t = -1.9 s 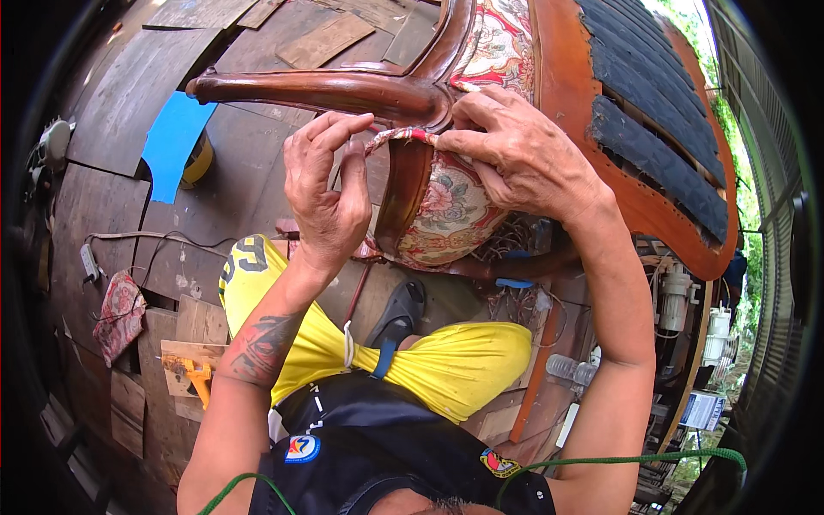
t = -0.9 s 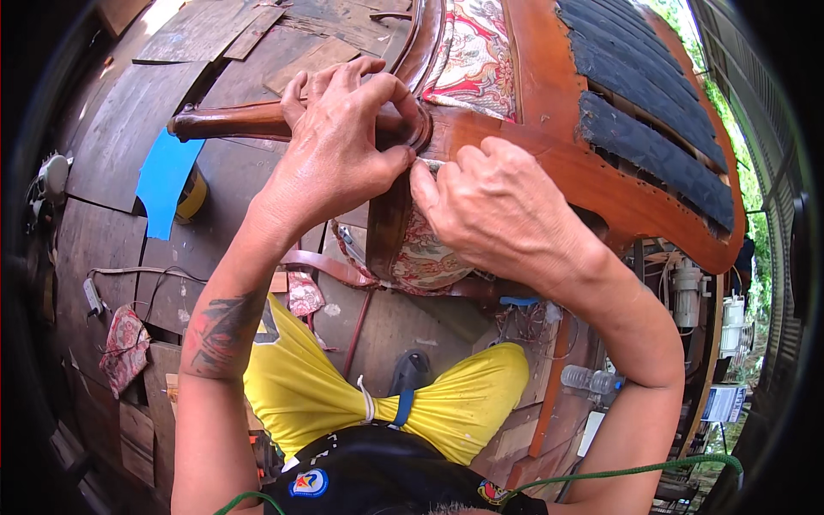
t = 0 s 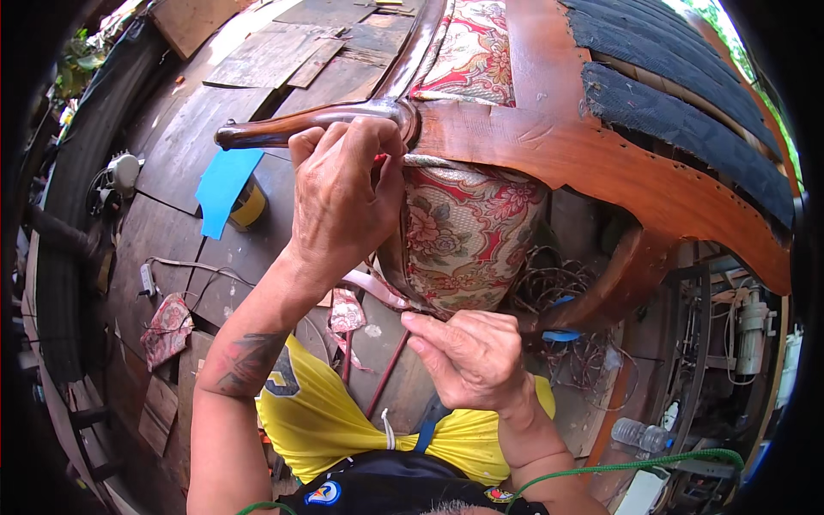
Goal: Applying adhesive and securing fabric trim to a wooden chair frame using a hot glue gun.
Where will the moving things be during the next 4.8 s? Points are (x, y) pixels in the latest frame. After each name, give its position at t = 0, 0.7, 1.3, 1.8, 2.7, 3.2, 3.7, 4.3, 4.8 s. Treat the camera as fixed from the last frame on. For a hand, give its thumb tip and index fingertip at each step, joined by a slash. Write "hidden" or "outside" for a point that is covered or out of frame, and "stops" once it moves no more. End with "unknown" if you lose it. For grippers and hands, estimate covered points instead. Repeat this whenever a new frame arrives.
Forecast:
floral fabric trim cord: (422, 161) (410, 152) (404, 149) (413, 149) (432, 154) stops
left hand: (390, 157)/(398, 146) (374, 156)/(383, 143) (374, 179)/(394, 147) (378, 191)/(400, 148) (398, 191)/(413, 151) (403, 189)/(413, 151) (416, 189)/(417, 151) stops
right hand: (419, 340)/(410, 317) (441, 396)/(440, 381) (448, 399)/(446, 384) (420, 391)/(413, 381) (394, 380)/(398, 370) (384, 375)/(385, 366) (379, 377)/(379, 374) stops

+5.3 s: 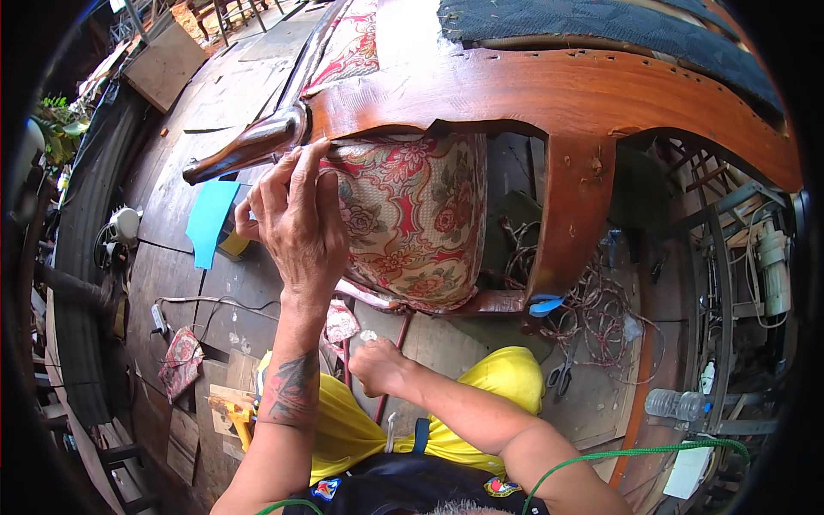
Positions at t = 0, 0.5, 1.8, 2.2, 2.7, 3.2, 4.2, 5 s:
floral fabric trim cord: (340, 142) (339, 142) (316, 144) hidden hidden hidden hidden hidden
left hand: (327, 175)/(320, 142) (330, 173)/(321, 143) (312, 172)/(306, 141) (285, 176)/(267, 142) (239, 204)/(205, 171) (260, 188)/(227, 156) (261, 196)/(236, 162) (263, 192)/(228, 156)
right hand: (371, 380)/(368, 374) (371, 380)/(369, 375) (358, 396)/(352, 379) (401, 431)/(385, 395) (438, 401)/(423, 377) (474, 390)/(454, 385) (487, 409)/(446, 395) (482, 406)/(465, 400)

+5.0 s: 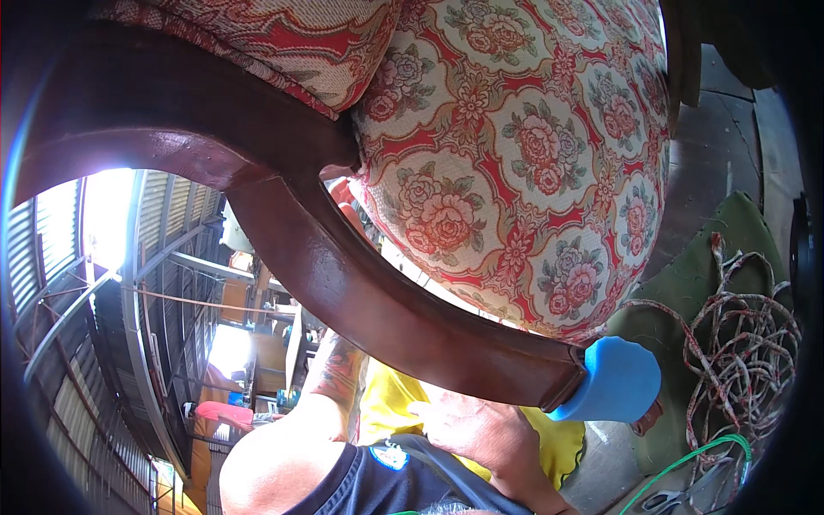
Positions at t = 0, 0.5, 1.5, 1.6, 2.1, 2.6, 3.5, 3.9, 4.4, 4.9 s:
left hand: (331, 212)/(335, 184) (327, 212)/(335, 186) (342, 209)/(338, 183) (342, 208)/(338, 183) (350, 199)/(346, 176) (356, 194)/(360, 170) (381, 198)/(364, 172) stops
right hand: (434, 443)/(421, 422) (437, 441)/(424, 421) (435, 446)/(428, 426) (434, 445)/(426, 428) (412, 414)/(420, 382) (405, 413)/(418, 382) (453, 354)/(461, 340) (458, 369)/(463, 358) (466, 372)/(470, 362) (466, 372)/(470, 362)

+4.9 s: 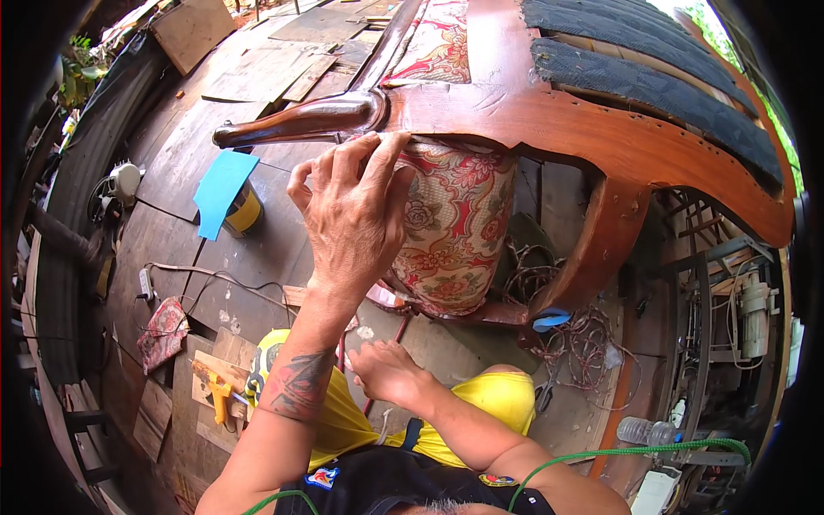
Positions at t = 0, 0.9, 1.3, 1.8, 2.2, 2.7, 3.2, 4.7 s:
floral fabric trim cord: (416, 139) (419, 139) (419, 139) (417, 138) (417, 138) (426, 140) (406, 137) (399, 138)
left hand: (408, 174)/(404, 136) (403, 175)/(404, 136) (404, 175)/(404, 135) (403, 174)/(403, 135) (402, 175)/(401, 135) (413, 181)/(410, 139) (412, 175)/(388, 131) (366, 164)/(390, 136)
right hand: (362, 377)/(364, 365) (360, 374)/(360, 364) (362, 373)/(360, 365) (361, 374)/(358, 366) (363, 374)/(356, 365) (362, 374)/(357, 366) (362, 375)/(358, 365) (345, 341)/(349, 329)

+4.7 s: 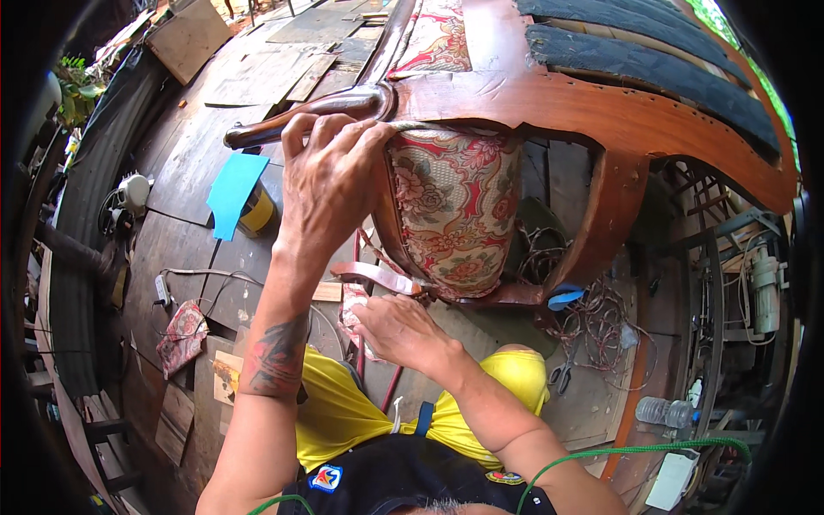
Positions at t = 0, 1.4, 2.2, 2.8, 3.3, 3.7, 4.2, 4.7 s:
floral fabric trim cord: (404, 126) (399, 122) (406, 112) (405, 110) (453, 101) (394, 149) (421, 57) (362, 221)
left hand: (374, 153)/(396, 124) (352, 161)/(383, 129) (350, 145)/(390, 125) (363, 147)/(385, 122) (395, 141)/(395, 113) (434, 130)/(405, 108) (407, 138)/(383, 112) (344, 199)/(318, 159)
right hand: (363, 328)/(366, 317) (372, 357)/(366, 342) (373, 366)/(367, 349) (375, 368)/(367, 350) (387, 363)/(382, 349) (433, 343)/(423, 330) (407, 348)/(397, 328) (338, 360)/(336, 347)

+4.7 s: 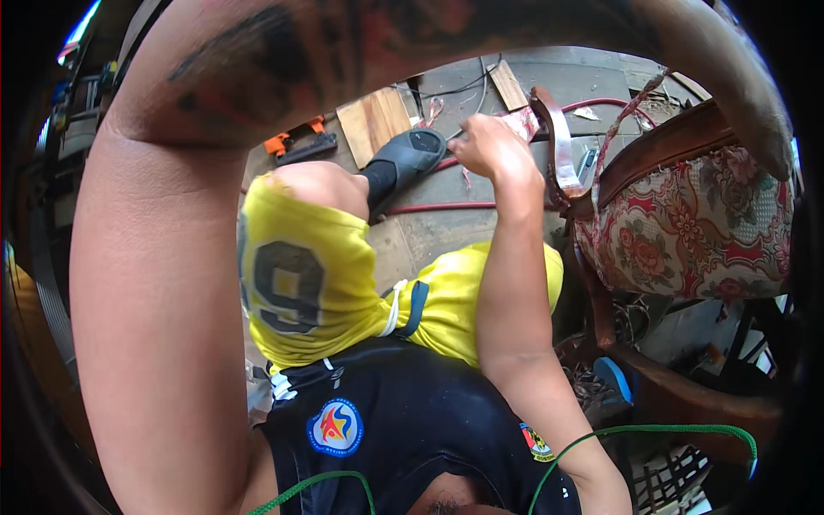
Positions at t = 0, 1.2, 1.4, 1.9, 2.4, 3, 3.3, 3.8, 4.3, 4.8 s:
floral fabric trim cord: (633, 106) (688, 103) (688, 103) (688, 103) (688, 103) (688, 103) (688, 103) (688, 103) hidden hidden
yellow hot glue gun: hidden (340, 66) (353, 70) (470, 217) (503, 284) (488, 266) stops
small wooden board: (375, 125) (375, 103) (388, 114) (487, 243) (507, 283) (499, 270) stops
left hand: (696, 80)/(714, 39) (344, 43)/(347, 43) (335, 41)/(340, 43) (435, 177)/(438, 174) (459, 236)/(468, 230) (286, 251)/(303, 231) (263, 274)/(270, 260) (123, 341)/(128, 339) unknown
right hand: (452, 137)/(463, 129) (416, 122)/(424, 127) (435, 130)/(443, 136) (538, 280)/(541, 279) (549, 325)/(553, 324) (502, 317)/(511, 321) (404, 249)/(423, 248) (474, 339)/(484, 347) (342, 292)/(345, 299) outside/(309, 3)

